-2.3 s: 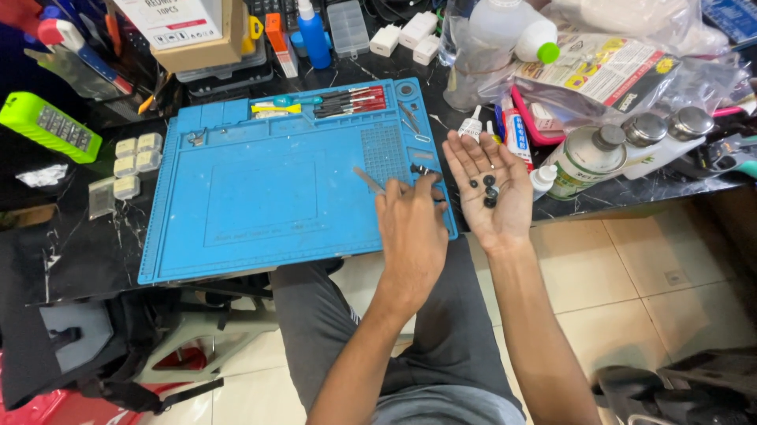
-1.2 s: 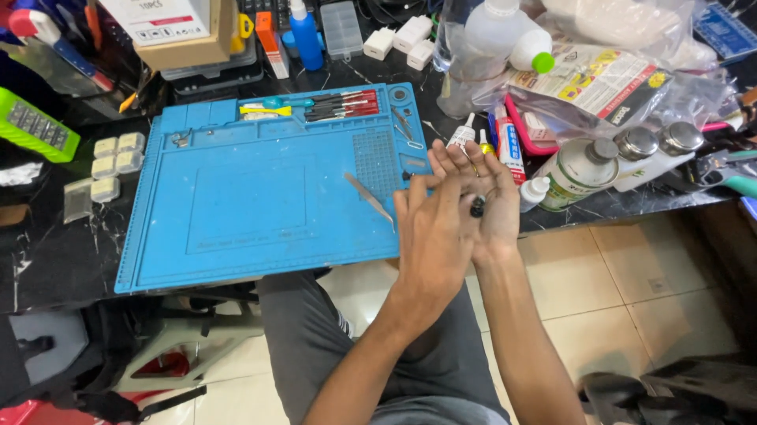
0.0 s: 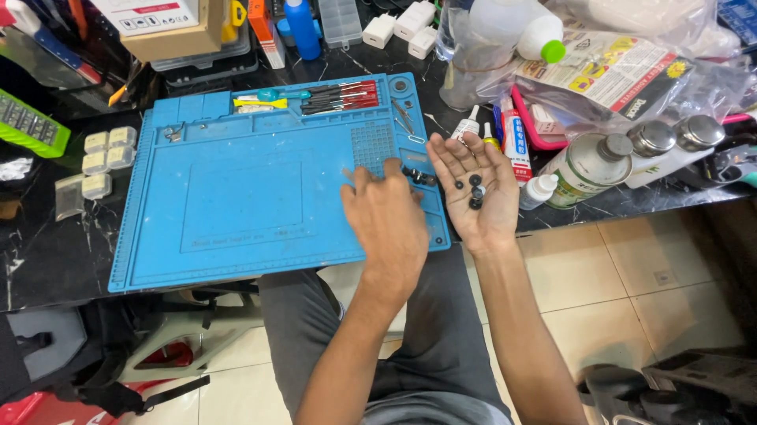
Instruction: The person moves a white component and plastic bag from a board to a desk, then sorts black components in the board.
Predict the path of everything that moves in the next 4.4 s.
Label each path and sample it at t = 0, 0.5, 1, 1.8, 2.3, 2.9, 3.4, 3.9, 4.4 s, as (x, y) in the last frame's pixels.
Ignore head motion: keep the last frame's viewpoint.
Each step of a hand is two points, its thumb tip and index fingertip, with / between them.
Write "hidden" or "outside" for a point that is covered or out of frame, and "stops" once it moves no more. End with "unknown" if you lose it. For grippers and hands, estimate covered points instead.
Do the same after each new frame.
left hand: (413, 195)/(398, 173) (401, 197)/(396, 170) (405, 181)/(411, 161) (400, 208)/(411, 159) (453, 205)/(457, 164) (416, 223)/(404, 194) (418, 226)/(400, 197) (410, 211)/(412, 195) (432, 219)/(416, 205)

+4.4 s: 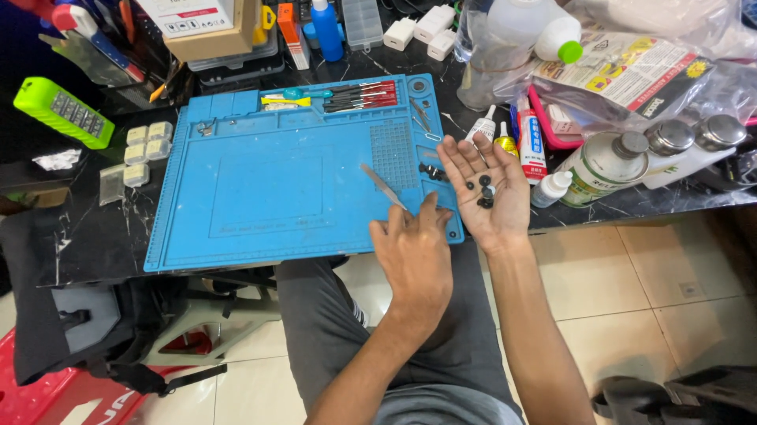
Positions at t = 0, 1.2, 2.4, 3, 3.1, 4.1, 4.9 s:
left hand: (448, 211)/(433, 197) (425, 211)/(424, 190) (437, 221)/(436, 200) (422, 227)/(426, 190) (426, 221)/(424, 193) (447, 221)/(433, 195) (438, 225)/(439, 194)

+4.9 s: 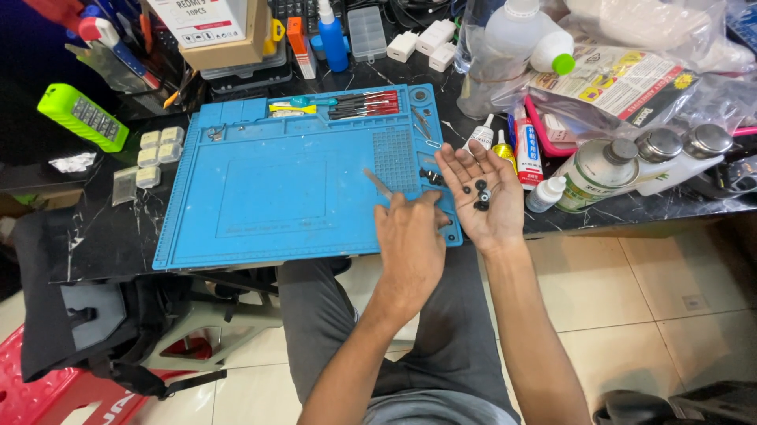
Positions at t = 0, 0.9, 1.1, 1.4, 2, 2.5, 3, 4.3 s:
handful of small black round components: (480, 196) (480, 194) (481, 195) (479, 195) (478, 196) (477, 196) (478, 195) (445, 204)
left hand: (437, 228)/(437, 198) (447, 225)/(438, 198) (445, 228)/(440, 200) (445, 232)/(445, 200) (447, 235)/(446, 204) (447, 237)/(446, 215) (437, 239)/(442, 204) (403, 201)/(414, 208)
right hand: (493, 153)/(472, 144) (492, 152)/(473, 143) (493, 152)/(472, 144) (491, 152)/(470, 144) (490, 153)/(468, 144) (488, 153)/(466, 145) (488, 153)/(468, 144) (454, 162)/(444, 158)

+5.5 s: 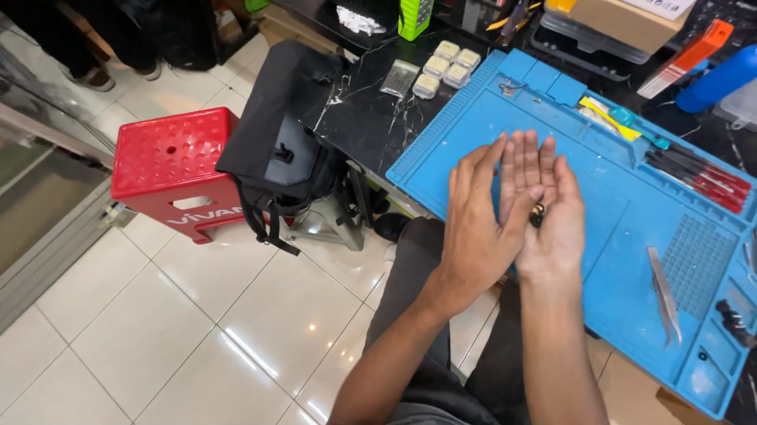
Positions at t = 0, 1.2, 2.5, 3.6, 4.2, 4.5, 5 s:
handful of small black round components: (536, 215) (501, 206) (610, 185) (639, 179) (660, 185) (676, 230) (664, 267)
tiny white component: (538, 102) (538, 102) (538, 102) hidden hidden (611, 198) (610, 252)
left hand: (539, 191)/(505, 134) (498, 186)/(482, 146) (509, 128)/(510, 97) (537, 104)/(530, 102) (543, 113)/(551, 109) (612, 191)/(623, 199) (620, 244)/(618, 254)
right hand: (561, 158)/(546, 145) (508, 150)/(495, 131) (606, 147)/(621, 114) (629, 145)/(648, 103) (653, 153)/(671, 110) (685, 191)/(694, 143) (686, 227)/(683, 183)

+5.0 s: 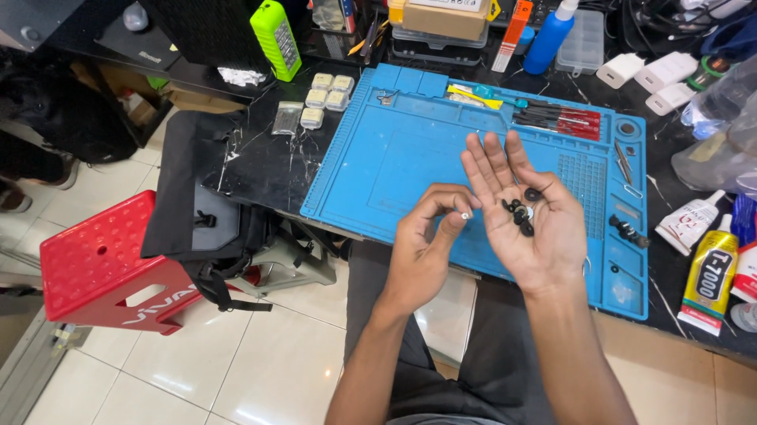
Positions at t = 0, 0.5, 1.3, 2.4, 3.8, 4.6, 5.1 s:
handful of small black round components: (522, 213) (515, 219) (596, 234) (749, 271) (642, 229) hidden hidden
tiny white component: (465, 216) (460, 210) (524, 216) hidden hidden hidden hidden
left hand: (464, 207)/(473, 215) (457, 208)/(462, 212) (519, 221)/(530, 205) (629, 210)/(661, 210) (578, 189)/(596, 182) (557, 186)/(582, 174) (664, 244)/(677, 223)
right hand: (524, 174)/(509, 138) (513, 177)/(503, 145) (605, 189)/(599, 163) outside (672, 180)/(651, 164) (609, 185)/(606, 241) outside

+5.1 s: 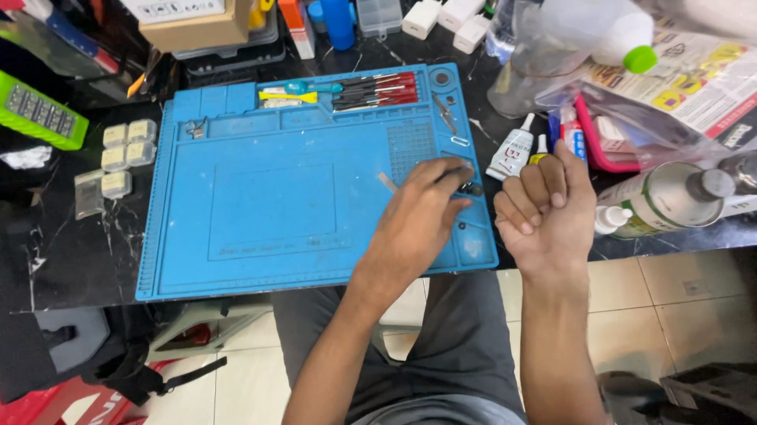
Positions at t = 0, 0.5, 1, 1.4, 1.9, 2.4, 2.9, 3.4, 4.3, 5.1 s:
handful of small black round components: hidden hidden hidden hidden hidden hidden (487, 208) (475, 209) (467, 215) hidden
tiny white component: hidden hidden hidden hidden hidden (439, 169) (425, 161) hidden hidden hidden
black round component: (465, 188) (464, 187) (460, 187) (462, 183) (457, 169) (435, 162) (424, 165) (417, 165) (400, 183) (360, 213)
black round component: hidden hidden hidden hidden hidden hidden hidden hidden (419, 179) (392, 203)
left hand: (471, 200)/(475, 175) (471, 188)/(471, 182) (468, 191)/(471, 183) (451, 184)/(464, 175) (448, 171)/(473, 161) (435, 167)/(440, 148) (422, 169)/(423, 147) (413, 171)/(410, 151) (392, 187)/(400, 171) (352, 220)/(356, 205)
right hand: (563, 142)/(562, 201) (555, 147)/(556, 200) (551, 145)/(551, 199) (549, 142)/(547, 197) (550, 144)/(541, 199) (542, 136)/(532, 203) (440, 176)/(447, 160) (418, 182)/(423, 162) (427, 178)/(419, 171) (403, 204)/(388, 193)

